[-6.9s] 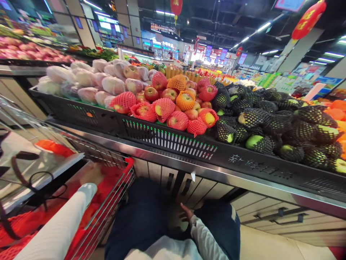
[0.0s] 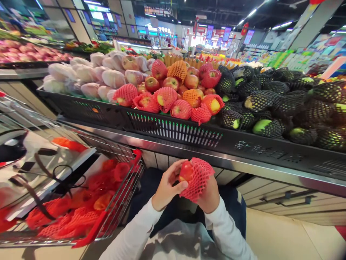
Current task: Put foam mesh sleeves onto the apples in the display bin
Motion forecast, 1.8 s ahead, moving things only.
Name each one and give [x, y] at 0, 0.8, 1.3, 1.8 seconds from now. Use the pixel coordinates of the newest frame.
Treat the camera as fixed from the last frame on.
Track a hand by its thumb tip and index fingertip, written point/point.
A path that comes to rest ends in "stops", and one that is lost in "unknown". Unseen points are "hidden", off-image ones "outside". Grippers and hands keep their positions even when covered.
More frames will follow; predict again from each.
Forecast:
red-yellow apple: [188, 174] [184, 186] [184, 186] [192, 188]
red foam mesh sleeve: [198, 179] [187, 191] [187, 192] [190, 185]
left hand: [188, 186]/[187, 161] [175, 187]/[180, 169] [174, 185]/[180, 169] [173, 186]/[183, 175]
right hand: [181, 187]/[184, 169] [196, 189]/[196, 184] [196, 187]/[196, 186] [196, 172]/[196, 172]

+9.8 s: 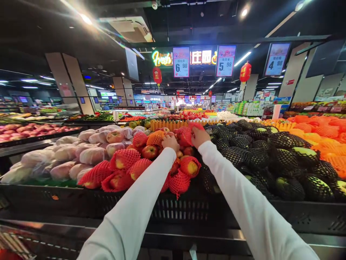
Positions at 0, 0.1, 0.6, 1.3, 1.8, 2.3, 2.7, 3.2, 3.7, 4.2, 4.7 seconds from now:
red apple: [195, 134] [194, 141] [191, 146] [186, 145] [183, 140] [183, 141] [187, 140] [186, 140] stops
red foam mesh sleeve: [195, 131] [194, 139] [190, 144] [185, 144] [183, 140] [185, 141] [191, 139] [189, 139] [186, 140] stops
right hand: [193, 138]/[190, 133] [193, 141]/[190, 138] [187, 152]/[185, 145] [185, 149]/[185, 136] [190, 142]/[192, 132] [183, 153]/[188, 134] [186, 147]/[194, 134] [188, 140]/[194, 138] [191, 141]/[193, 136] [189, 147]/[194, 142] [186, 150]/[190, 138]

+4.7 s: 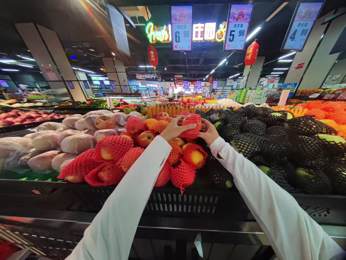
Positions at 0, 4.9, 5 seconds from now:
red foam mesh sleeve: [191, 126] [205, 123] [203, 123]
left hand: [196, 126]/[191, 120] [188, 123]/[193, 121] [185, 121]/[190, 122]
right hand: [191, 135]/[195, 122] [206, 121]/[209, 118] [205, 119]/[209, 118]

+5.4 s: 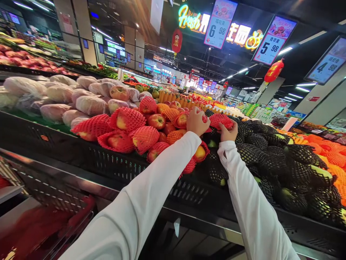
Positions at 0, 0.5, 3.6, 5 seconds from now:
red foam mesh sleeve: [221, 122] [213, 123] [210, 131] [209, 129]
left hand: [208, 118]/[206, 119] [212, 126]/[211, 126] [207, 137]/[203, 118] [200, 127]/[199, 123]
right hand: [220, 123]/[227, 120] [217, 125]/[217, 115] [199, 138]/[202, 125] [216, 120]/[212, 120]

